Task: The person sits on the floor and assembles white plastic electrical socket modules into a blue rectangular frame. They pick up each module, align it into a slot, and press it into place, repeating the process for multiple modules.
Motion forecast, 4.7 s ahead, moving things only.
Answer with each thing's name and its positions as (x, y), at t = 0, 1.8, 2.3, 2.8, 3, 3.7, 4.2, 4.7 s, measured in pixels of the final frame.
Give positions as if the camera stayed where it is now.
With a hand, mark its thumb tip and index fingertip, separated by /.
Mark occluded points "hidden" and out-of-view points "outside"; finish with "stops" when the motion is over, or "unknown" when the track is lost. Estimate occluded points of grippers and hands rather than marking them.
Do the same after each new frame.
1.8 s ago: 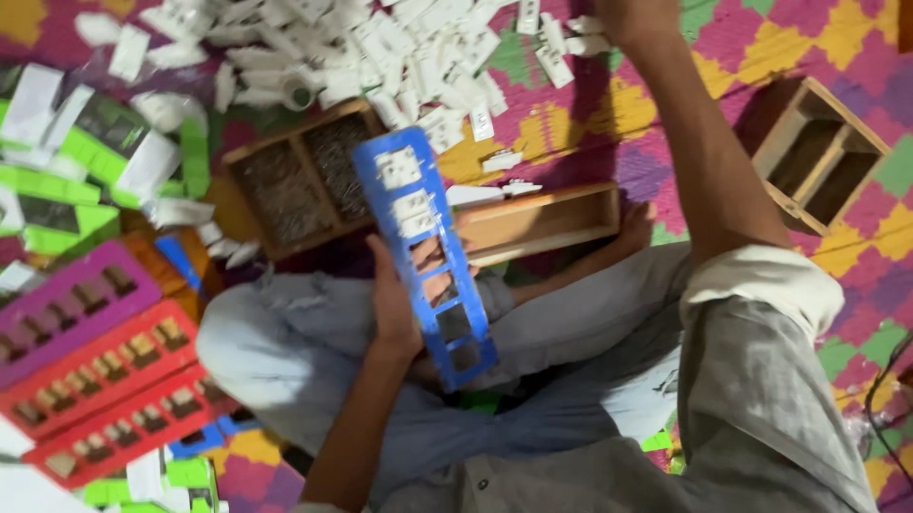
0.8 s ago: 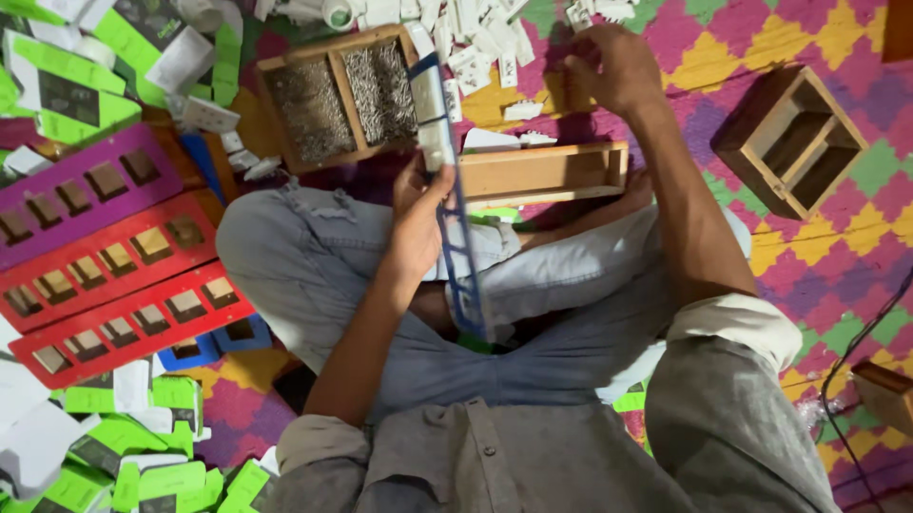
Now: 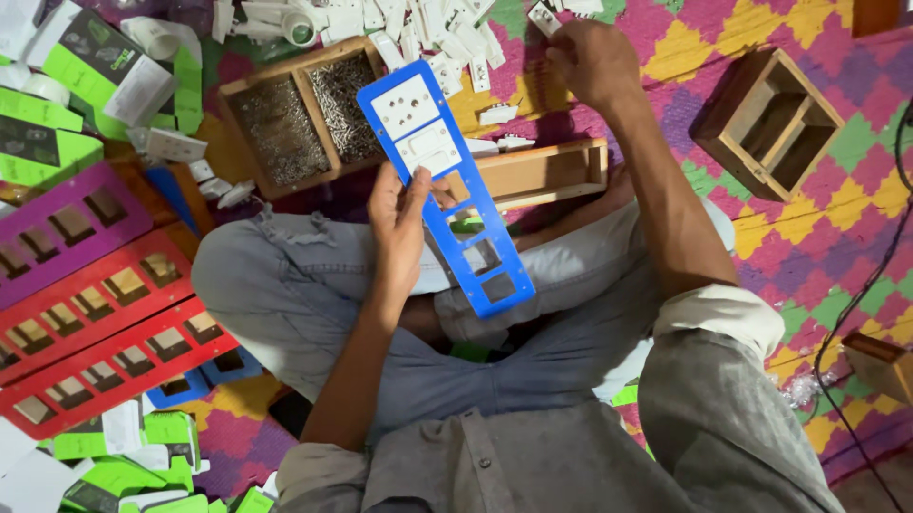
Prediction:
blue rectangular switchboard frame: (447, 190) (447, 217) (444, 240) (453, 196) (457, 181) (469, 189) (467, 204) (477, 230)
white socket module: hidden hidden hidden hidden (490, 196) (458, 208) (456, 201) (473, 236)
left hand: (424, 171)/(430, 158) (437, 203)/(433, 193) (430, 231)/(424, 226) (421, 188)/(408, 172) (413, 178)/(407, 157) (409, 183)/(411, 164) (407, 187)/(406, 156) (460, 256)/(449, 201)
right hand: (550, 54)/(554, 43) (566, 41)/(561, 33) unknown

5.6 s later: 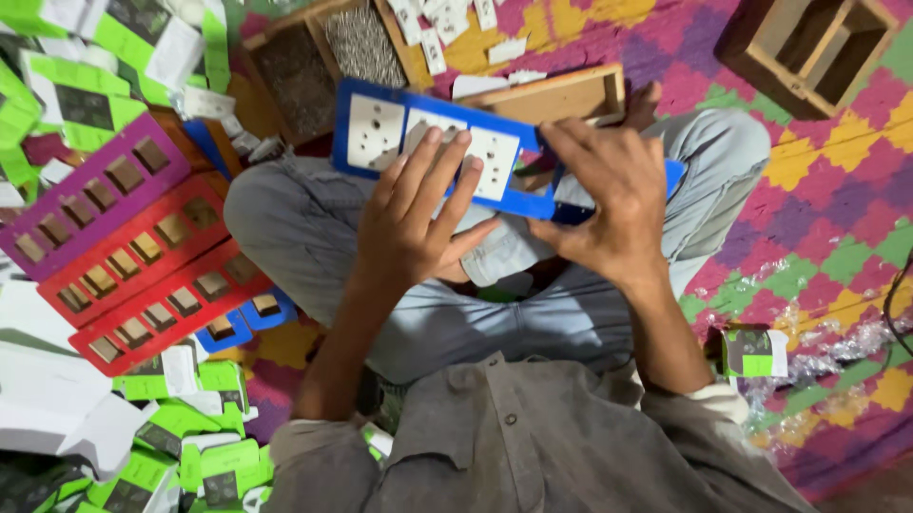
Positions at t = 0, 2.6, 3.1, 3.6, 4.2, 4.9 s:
blue rectangular switchboard frame: (506, 157) (497, 205) (498, 205) (497, 197) (501, 188) (504, 185)
white socket module: (489, 162) (486, 208) (485, 207) (488, 199) (496, 192) (499, 193)
left hand: (496, 221)/(472, 163) (481, 243)/(474, 169) (480, 242)/(474, 173) (492, 231)/(475, 164) (493, 227)/(481, 159) (498, 223)/(488, 156)

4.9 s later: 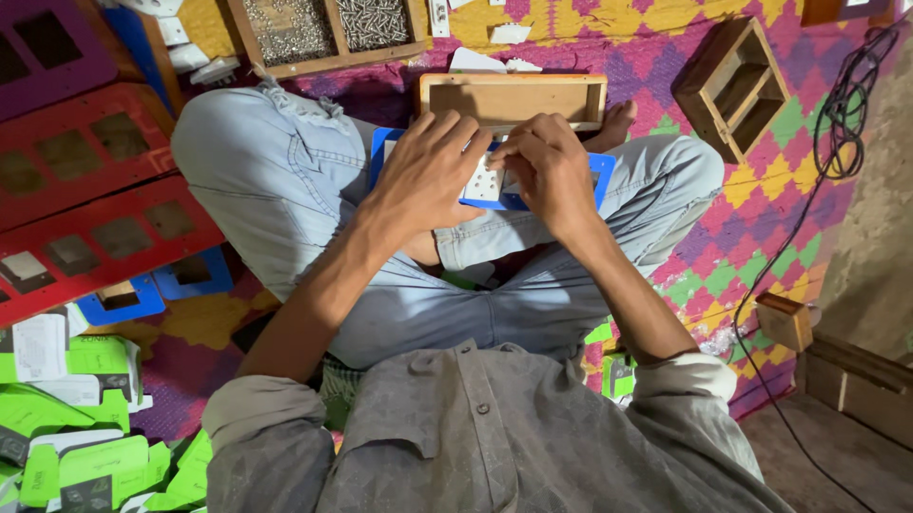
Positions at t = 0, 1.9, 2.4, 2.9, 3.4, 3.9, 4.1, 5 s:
blue rectangular switchboard frame: (491, 171) (436, 5) (438, 1) (457, 19) (465, 27) (466, 27) (456, 17) (450, 13)
white socket module: (484, 178) (440, 60) (442, 56) (454, 70) (463, 76) (463, 78) (455, 69) (451, 64)
left hand: (475, 209)/(481, 138) (405, 49)/(448, 50) (401, 44)/(463, 62) (411, 53)/(469, 73) (419, 59)/(472, 81) (418, 56)/(475, 76) (408, 51)/(472, 69) (402, 46)/(471, 59)

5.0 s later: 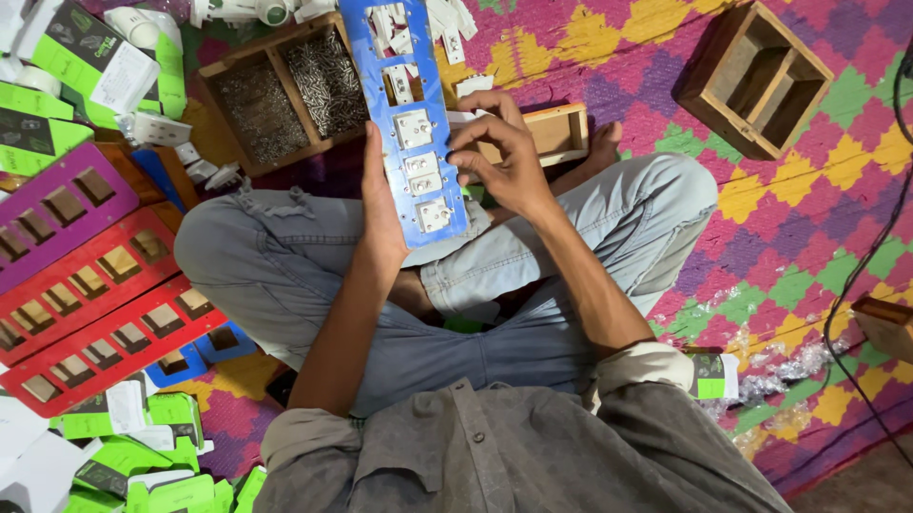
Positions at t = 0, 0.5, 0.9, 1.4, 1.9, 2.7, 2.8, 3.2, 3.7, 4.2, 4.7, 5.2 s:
blue rectangular switchboard frame: (404, 87) (403, 87) (403, 85) (399, 84) (381, 86) (392, 114) (390, 118) (392, 122) (405, 104) (417, 98) (425, 105) (415, 96)
white socket module: (414, 130) (413, 130) (413, 128) (409, 129) (400, 134) (408, 156) (407, 158) (409, 163) (421, 148) (429, 145) (432, 151) (432, 143)
left hand: (364, 125)/(434, 120) (363, 124)/(432, 120) (362, 124)/(433, 119) (360, 126)/(428, 120) (406, 143)/(375, 113) (415, 149)/(403, 135) (415, 147)/(404, 135) (416, 153)/(409, 142) (427, 139)/(417, 127) (436, 138)/(424, 122) (440, 146)/(429, 127) (463, 189)/(417, 117)
right hand: (450, 158)/(448, 134) (451, 157)/(448, 135) (451, 157)/(445, 128) (446, 156)/(443, 127) (433, 183)/(430, 122) outside outside unknown

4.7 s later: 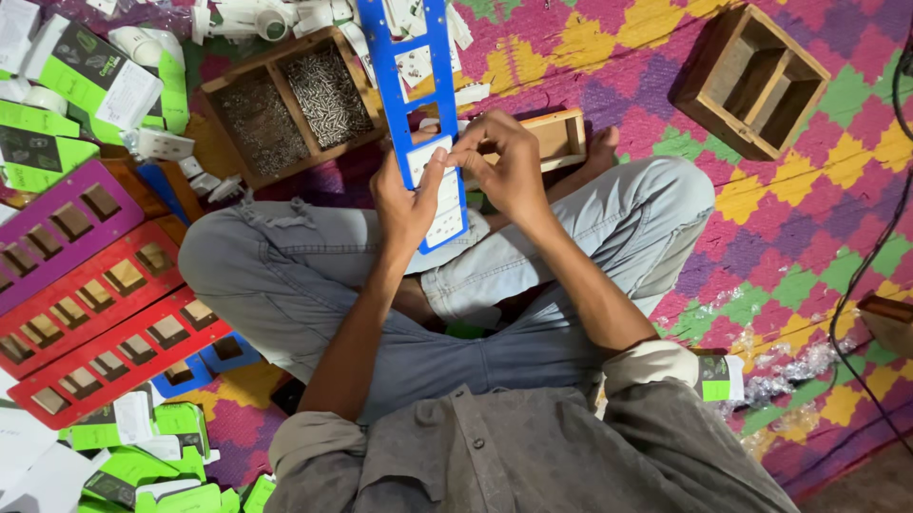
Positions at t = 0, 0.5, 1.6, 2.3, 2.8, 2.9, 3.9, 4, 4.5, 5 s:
blue rectangular switchboard frame: (422, 114) (412, 106) (344, 92) (384, 121) (399, 116) (400, 115) (428, 126) stops
white socket module: (431, 160) (430, 151) (357, 110) (395, 128) (403, 115) (403, 114) (431, 127) stops
left hand: (438, 154)/(427, 136) (461, 197)/(414, 127) (303, 145)/(393, 115) (339, 150)/(413, 117) (353, 124)/(419, 97) (352, 122)/(416, 95) (383, 130)/(452, 119) (384, 129)/(452, 121) (384, 129)/(444, 117) (386, 129)/(445, 115)
right hand: (452, 154)/(463, 149) (462, 145)/(453, 151) (582, 1)/outside outside outside outside (461, 132)/(462, 114) stops

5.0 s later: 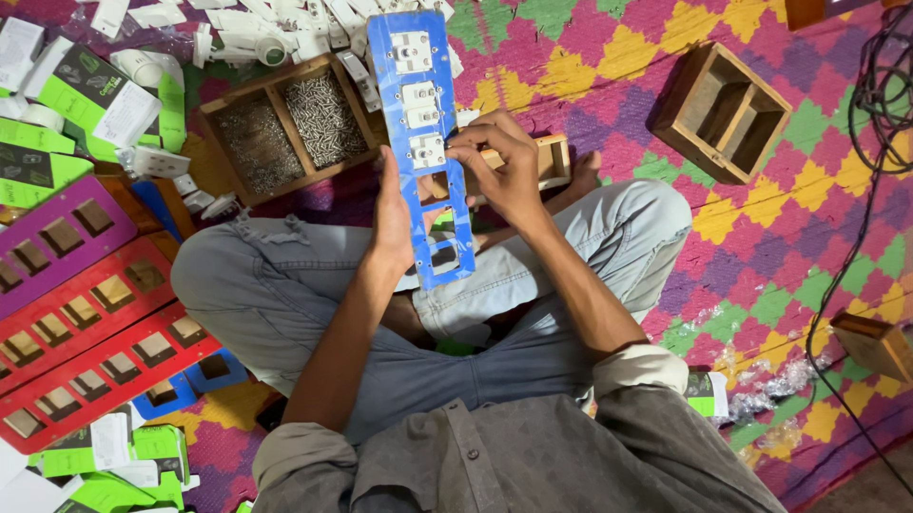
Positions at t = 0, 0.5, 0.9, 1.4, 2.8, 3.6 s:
blue rectangular switchboard frame: (424, 148) (422, 147) (419, 146) (409, 141) (405, 141) (393, 126)
white socket module: (427, 151) (425, 150) (423, 148) (411, 141) (408, 141) (391, 117)
left hand: (380, 150)/(436, 137) (379, 148)/(436, 135) (375, 148)/(431, 133) (361, 145)/(426, 131) (361, 143)/(428, 130) (346, 120)/(410, 104)
right hand: (455, 150)/(457, 140) (454, 153)/(453, 139) (451, 160)/(454, 147) (442, 175)/(443, 138) (442, 177)/(444, 141) (597, 326)/(614, 318)

